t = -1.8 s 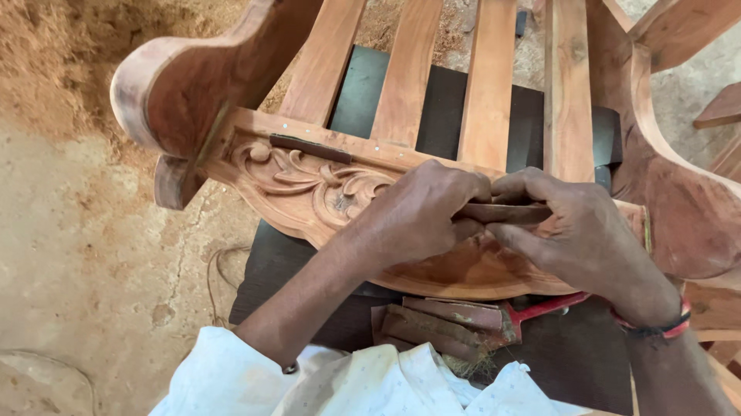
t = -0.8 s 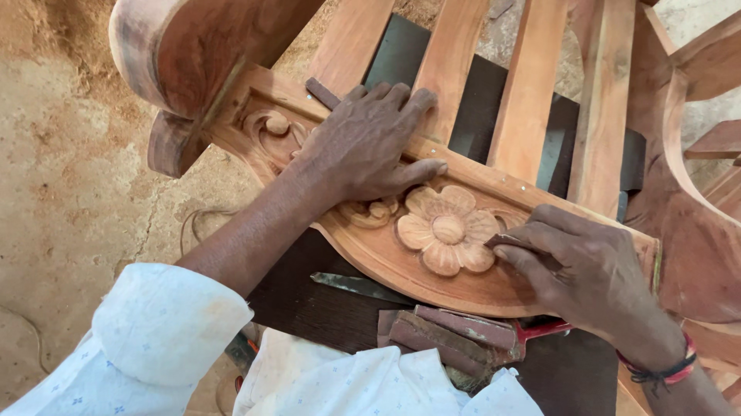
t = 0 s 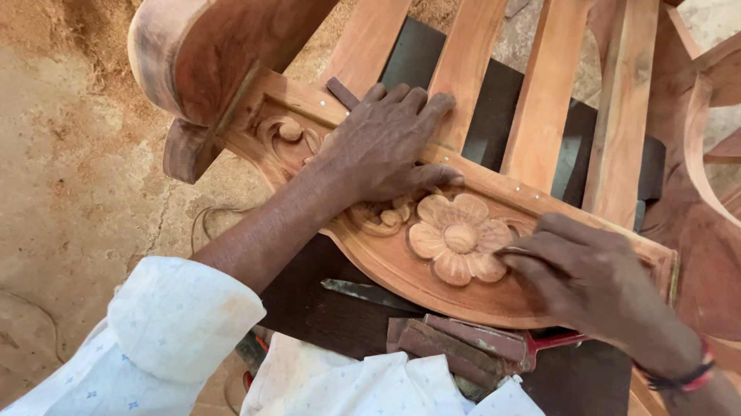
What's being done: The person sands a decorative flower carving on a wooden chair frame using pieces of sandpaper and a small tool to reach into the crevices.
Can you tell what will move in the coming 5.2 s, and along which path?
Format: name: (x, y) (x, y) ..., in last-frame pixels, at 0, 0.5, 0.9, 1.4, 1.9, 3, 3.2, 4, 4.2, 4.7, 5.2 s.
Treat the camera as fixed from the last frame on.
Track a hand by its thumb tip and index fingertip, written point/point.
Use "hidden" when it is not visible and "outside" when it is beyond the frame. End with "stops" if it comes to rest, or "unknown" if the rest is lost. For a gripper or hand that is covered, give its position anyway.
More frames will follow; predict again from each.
folded brown sandpaper with green backing: (530, 259) (522, 255) (532, 259) (533, 252) (534, 251) (517, 244) (525, 249) (536, 251) (516, 246) (517, 243) (532, 250)
narrow folded brown sandpaper strip: (345, 96) (350, 96) (340, 111) (372, 217) (404, 260) (399, 241) stops
left hand: (461, 181)/(443, 107) (463, 182)/(447, 103) (461, 176)/(428, 120) (506, 267)/(469, 223) (412, 253)/(403, 243) (410, 188)/(387, 132) (409, 188)/(388, 133) (407, 188)/(388, 132) (409, 187)/(391, 134) (408, 185)/(392, 132) (403, 184)/(391, 132)

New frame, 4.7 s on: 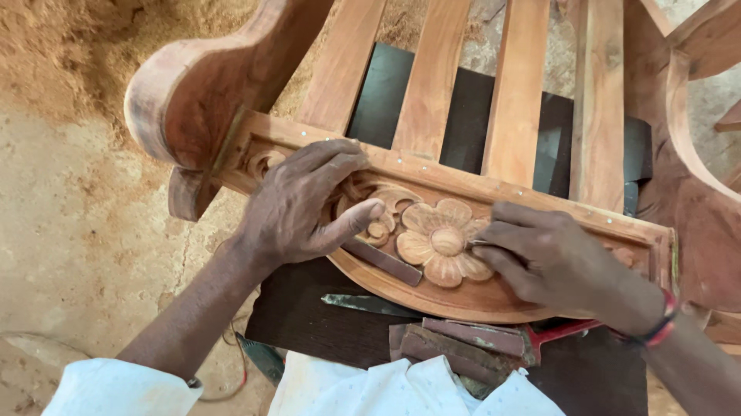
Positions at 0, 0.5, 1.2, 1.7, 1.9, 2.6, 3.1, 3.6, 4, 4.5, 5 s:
folded brown sandpaper with green backing: (498, 247) (514, 252) (495, 248) (505, 248) (504, 241) (447, 236) (439, 233) (428, 223) (507, 214) (463, 182) (453, 172)
left hand: (376, 209)/(358, 159) (372, 208)/(356, 160) (375, 210)/(356, 162) (376, 211)/(357, 164) (374, 208)/(360, 162) (371, 193)/(359, 156) (367, 198)/(358, 163) (370, 197)/(363, 161) (371, 177)/(374, 158) (439, 179)/(445, 174) (429, 158)/(433, 163)
right hand: (490, 261)/(483, 246) (504, 257)/(496, 244) (490, 262)/(483, 247) (492, 256)/(486, 241) (488, 250)/(482, 236) (435, 243)/(430, 226) (427, 242)/(426, 232) (414, 236)/(414, 227) (497, 191)/(488, 184) (460, 182)/(450, 166) (454, 198)/(447, 178)

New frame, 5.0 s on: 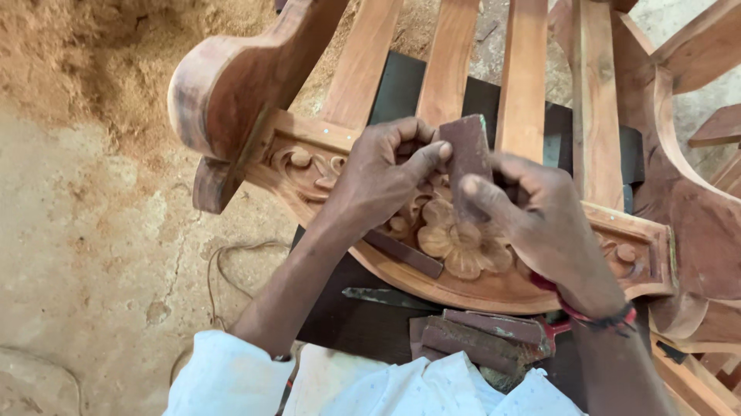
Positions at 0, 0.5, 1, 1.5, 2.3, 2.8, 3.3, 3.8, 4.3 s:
folded brown sandpaper with green backing: (468, 165) (465, 174) (459, 174) (455, 179) (477, 149) (453, 168) (462, 182) (460, 182) (459, 160)
left hand: (447, 152)/(449, 157) (353, 151)/(347, 130) (350, 150)/(347, 131) (352, 151)/(346, 124) (354, 155)/(348, 133) (353, 154)/(348, 132) (357, 154)/(351, 128) (358, 157)/(351, 130) (361, 165)/(357, 138)
right hand: (470, 188)/(461, 171) (466, 202)/(472, 188) (463, 200)/(472, 200) (458, 202)/(467, 199) (476, 179)/(478, 177) (458, 200)/(476, 202) (466, 207)/(480, 211) (463, 210)/(473, 211) (468, 194)/(486, 200)

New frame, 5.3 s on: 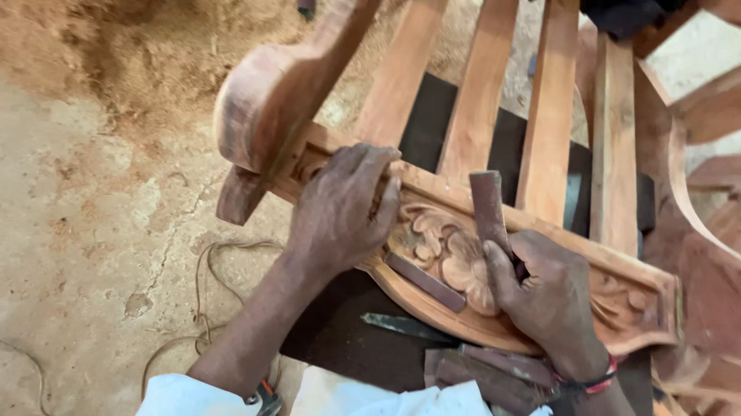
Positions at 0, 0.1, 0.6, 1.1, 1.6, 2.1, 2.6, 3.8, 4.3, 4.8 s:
folded brown sandpaper with green backing: (490, 217) (480, 202) (488, 216) (479, 207) (476, 191) (498, 186) (453, 231) (423, 233) (426, 232) (436, 233)
left hand: (390, 179)/(387, 147) (391, 187)/(387, 156) (390, 177)/(386, 149) (389, 178)/(387, 151) (393, 182)/(391, 155) (387, 176)/(383, 149) (386, 179)/(383, 151) (372, 165)/(377, 141) (373, 163)/(378, 136) (376, 159)/(377, 135)
right hand: (489, 244)/(499, 251) (485, 228)/(497, 237) (487, 240)/(498, 244) (486, 236)/(493, 237) (487, 220)/(495, 226) (495, 216)/(491, 215) (473, 259)/(484, 249) (464, 255)/(466, 240) (460, 254)/(468, 240) (468, 254)/(485, 247)

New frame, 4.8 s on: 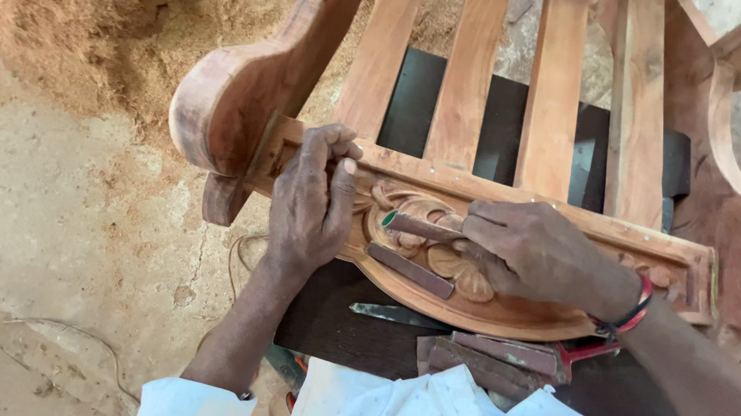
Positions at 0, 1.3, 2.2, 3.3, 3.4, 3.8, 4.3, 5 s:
folded brown sandpaper with green backing: (428, 230) (415, 229) (429, 216) (425, 232) (415, 227) (427, 228) (409, 227) (430, 230)
right hand: (464, 252)/(482, 243) (461, 248)/(465, 237) (461, 246)/(454, 231) (462, 253)/(469, 238) (470, 255)/(462, 233) (466, 251)/(471, 236) (455, 255)/(458, 236) (471, 254)/(472, 236)

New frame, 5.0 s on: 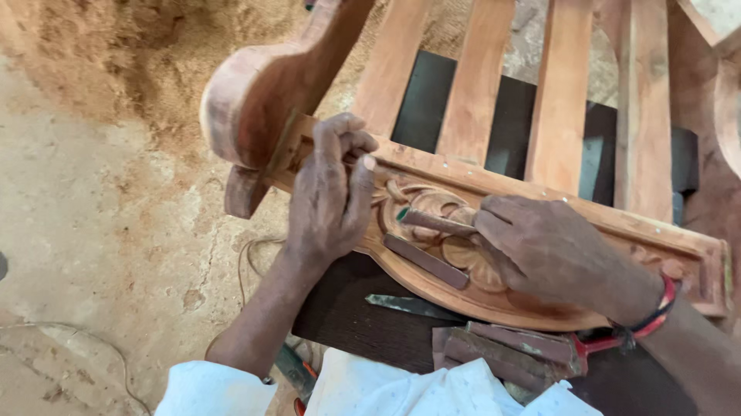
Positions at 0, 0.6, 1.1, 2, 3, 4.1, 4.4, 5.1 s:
folded brown sandpaper with green backing: (441, 224) (441, 224) (447, 217) (457, 181) (537, 200) (541, 215) (542, 217) (550, 220)
left hand: (363, 152)/(353, 117) (363, 155)/(356, 117) (368, 156)/(358, 119) (365, 156)/(358, 125) (539, 227)/(515, 221) (527, 235)/(506, 228) (525, 239)/(512, 229) (535, 241)/(526, 230)
right hand: (481, 246)/(482, 229) (478, 244)/(485, 230) (485, 244)/(492, 233) (472, 213)/(468, 210) (601, 203)/(598, 198) (588, 202)/(585, 205) (594, 200)/(592, 204) (594, 199)/(595, 209)

